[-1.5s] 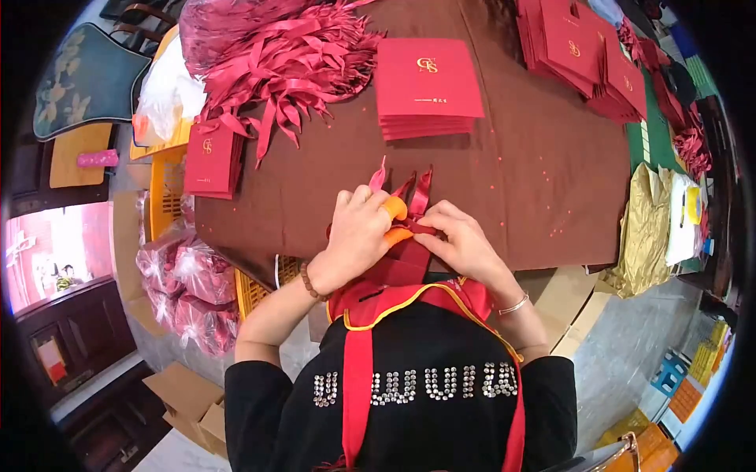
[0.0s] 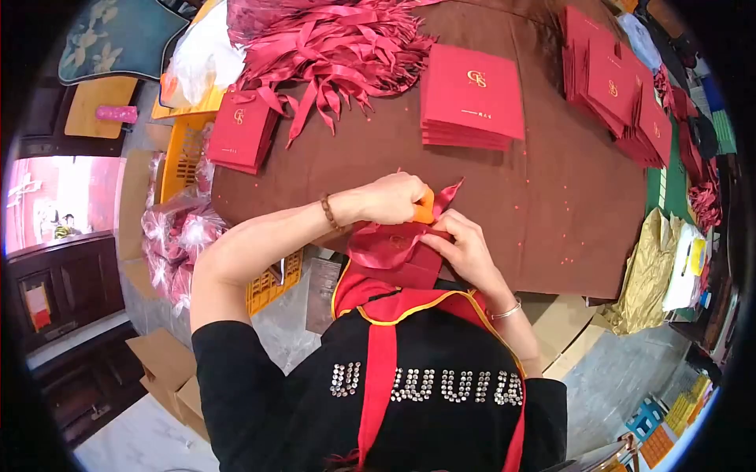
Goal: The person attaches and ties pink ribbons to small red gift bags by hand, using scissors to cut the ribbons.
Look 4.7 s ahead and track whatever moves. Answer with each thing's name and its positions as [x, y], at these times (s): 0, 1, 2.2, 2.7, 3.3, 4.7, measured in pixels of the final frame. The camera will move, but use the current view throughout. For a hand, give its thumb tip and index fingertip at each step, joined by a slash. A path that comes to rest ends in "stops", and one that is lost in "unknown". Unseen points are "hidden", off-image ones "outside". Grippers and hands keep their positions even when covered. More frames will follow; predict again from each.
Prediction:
small red gift bag: [396, 254] [394, 247] [398, 229] [389, 196] [229, 127] [233, 128]
small red gift bag: [474, 90] [474, 90] [474, 90] [474, 90] [474, 90] [488, 168]
pink ribbon: [384, 257] [391, 249] [423, 197] [435, 168] [232, 94] hidden
left hand: [424, 216]/[420, 217] [412, 189]/[407, 189] [397, 86]/[412, 71] [376, 213]/[420, 223] [196, 134]/[192, 124] [444, 184]/[444, 149]
right hand: [425, 239]/[434, 233] [427, 240]/[429, 232] [438, 240]/[454, 210] [429, 226]/[449, 188] [450, 205]/[449, 189] [513, 161]/[531, 139]

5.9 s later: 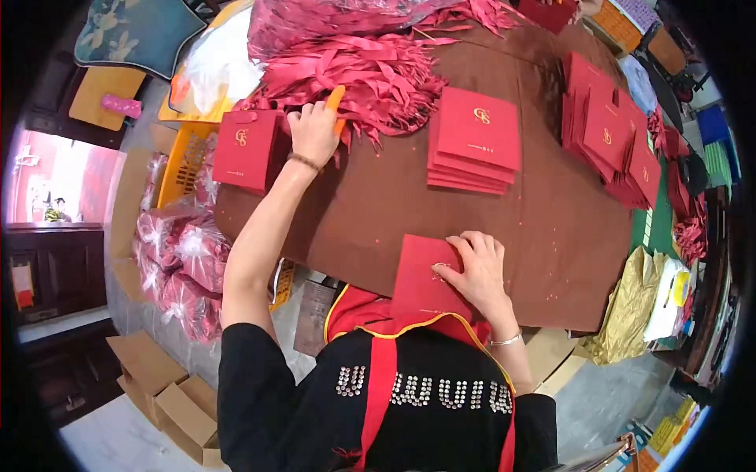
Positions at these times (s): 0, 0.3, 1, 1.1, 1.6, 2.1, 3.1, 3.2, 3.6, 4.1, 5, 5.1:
small red gift bag: [431, 277] [435, 283] [430, 283] [430, 283] [433, 284] [434, 285] [430, 292] [438, 291] [443, 274] [470, 248] stops
pink ribbon: hidden [372, 177] [319, 208] [316, 216] [326, 252] [328, 251] [331, 246] [330, 245] [321, 225] [342, 196] [352, 198] [353, 199]
left hand: [335, 118]/[336, 96] [322, 180]/[338, 169] [395, 184]/[396, 177] [395, 202]/[398, 193] [414, 265]/[412, 257] [418, 266]/[417, 258] [437, 263]/[436, 245] [434, 263]/[437, 245] [431, 252]/[427, 236] [457, 228]/[456, 216] [448, 229]/[447, 217] [447, 228]/[445, 216]
right hand: [440, 267]/[453, 240] [449, 270]/[462, 259] [445, 258]/[450, 253] [447, 257]/[449, 253] [446, 259]/[442, 254] [448, 260]/[443, 250] [445, 264]/[439, 254] [452, 259]/[439, 253] [449, 250]/[434, 241] [469, 229]/[464, 219] [471, 214]/[470, 205] [470, 210]/[470, 201]

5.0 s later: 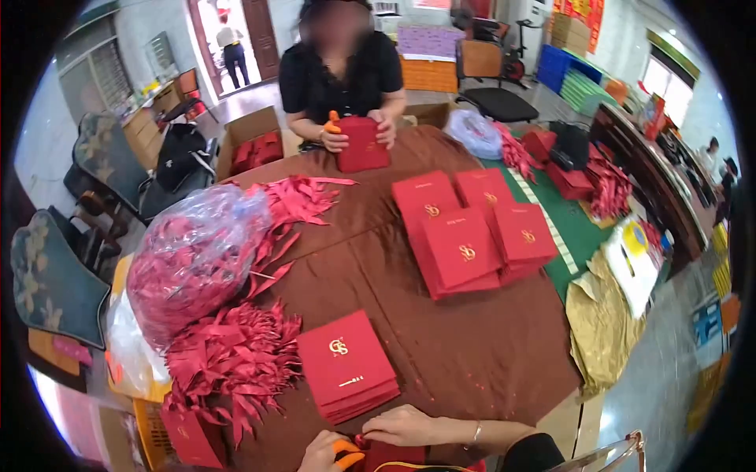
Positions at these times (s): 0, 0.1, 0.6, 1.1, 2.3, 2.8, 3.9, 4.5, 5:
small red gift bag: [393, 455] [392, 453] [367, 463] [332, 409] [338, 468] outside outside outside outside
pink ribbon: outside outside [283, 471] [293, 389] [281, 444] hidden outside outside outside
left hand: [361, 457]/[354, 451] [361, 456]/[353, 449] [347, 462]/[338, 456] [263, 397]/[248, 368] [319, 465]/[273, 425] [307, 471]/[256, 451] outside/[311, 468] outside outside
right hand: [370, 440]/[367, 431] [369, 437]/[365, 429] [364, 446]/[362, 438] [340, 360]/[343, 356] [316, 449]/[317, 440] [340, 463]/[342, 457] [361, 454]/[363, 446] [359, 441]/[364, 435] [355, 445]/[360, 438]

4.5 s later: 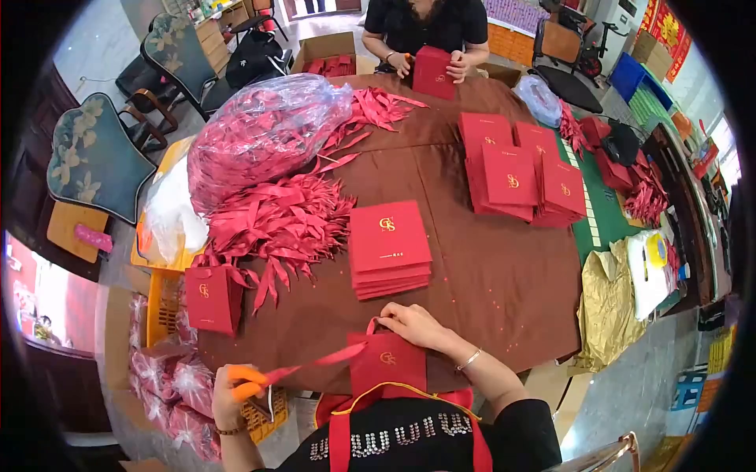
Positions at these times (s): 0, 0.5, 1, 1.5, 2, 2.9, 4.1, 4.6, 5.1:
small red gift bag: [387, 360] [383, 362] [382, 364] [385, 363] [384, 365] [387, 368] [367, 365] [344, 319] [364, 348]
pink ribbon: [317, 362] [295, 346] [333, 355] hidden hidden [331, 361] [345, 346] [335, 339] [323, 331]
left hand: [265, 386]/[266, 370] [245, 361]/[252, 354] [321, 337]/[328, 334] [370, 352]/[372, 342] [366, 344]/[368, 334] [373, 353]/[378, 343] [390, 358]/[390, 348] [353, 294]/[351, 283] [371, 334]/[373, 314]
right hand: [380, 319]/[386, 317] [375, 324]/[380, 320] [374, 326]/[379, 323] [376, 326]/[379, 319] [393, 352]/[392, 338] [408, 343]/[408, 344] [406, 355]/[408, 350] [376, 291]/[378, 287] [383, 327]/[384, 320]

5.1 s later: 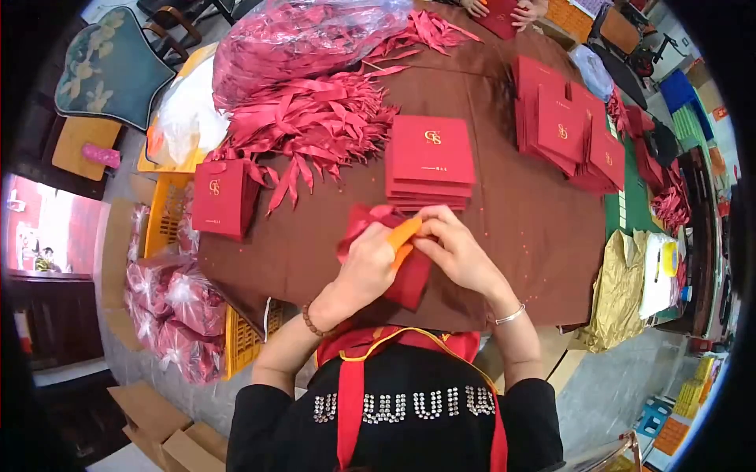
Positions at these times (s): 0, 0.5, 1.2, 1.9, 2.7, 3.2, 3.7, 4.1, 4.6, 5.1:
small red gift bag: [396, 262] [402, 303] [381, 311] [386, 304] [385, 305] [380, 305] [376, 307] [377, 310] [394, 284] [400, 264]
pink ribbon: [352, 236] [362, 275] [375, 322] [377, 325] [382, 324] [383, 320] [376, 322] [398, 253] [444, 229] [409, 205]
left hand: [406, 247]/[413, 224] [399, 280]/[399, 265] [400, 283]/[406, 280] [403, 278]/[405, 280] [405, 273]/[403, 275] [402, 248]/[402, 254] [405, 256]/[407, 265] [391, 219]/[389, 220] [387, 240]/[404, 228] [368, 260]/[365, 234]
right hand: [422, 241]/[423, 234] [419, 278]/[418, 271] [412, 297]/[418, 287] [417, 294]/[416, 282] [415, 290]/[416, 282] [410, 297]/[409, 290] [402, 304]/[402, 287] [400, 306]/[409, 290] [431, 271]/[452, 250] [454, 253]/[456, 246]

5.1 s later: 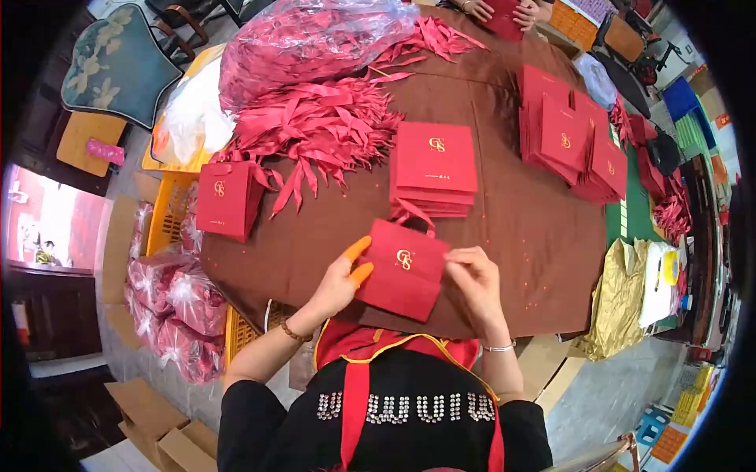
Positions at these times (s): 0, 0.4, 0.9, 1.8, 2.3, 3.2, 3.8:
small red gift bag: [402, 269] [401, 280] [400, 280] [395, 301] [398, 304] [399, 308] [383, 317]
pink ribbon: [412, 211] [405, 214] [402, 214] [434, 238] [442, 245] [442, 249] [437, 254]
pink ribbon: hidden [297, 180] [313, 216] [320, 218] [328, 225] stops
left hand: [370, 265]/[368, 239] [307, 215]/[311, 202] [321, 269]/[334, 261] [374, 279]/[376, 269] [376, 283]/[377, 275] [386, 289]/[382, 283] [381, 275]/[390, 277]
right hand: [456, 260]/[458, 253] [421, 269]/[424, 248] [420, 268]/[421, 251] [400, 281]/[405, 265] [402, 279]/[403, 268] [405, 289]/[401, 275] [394, 298]/[396, 291]

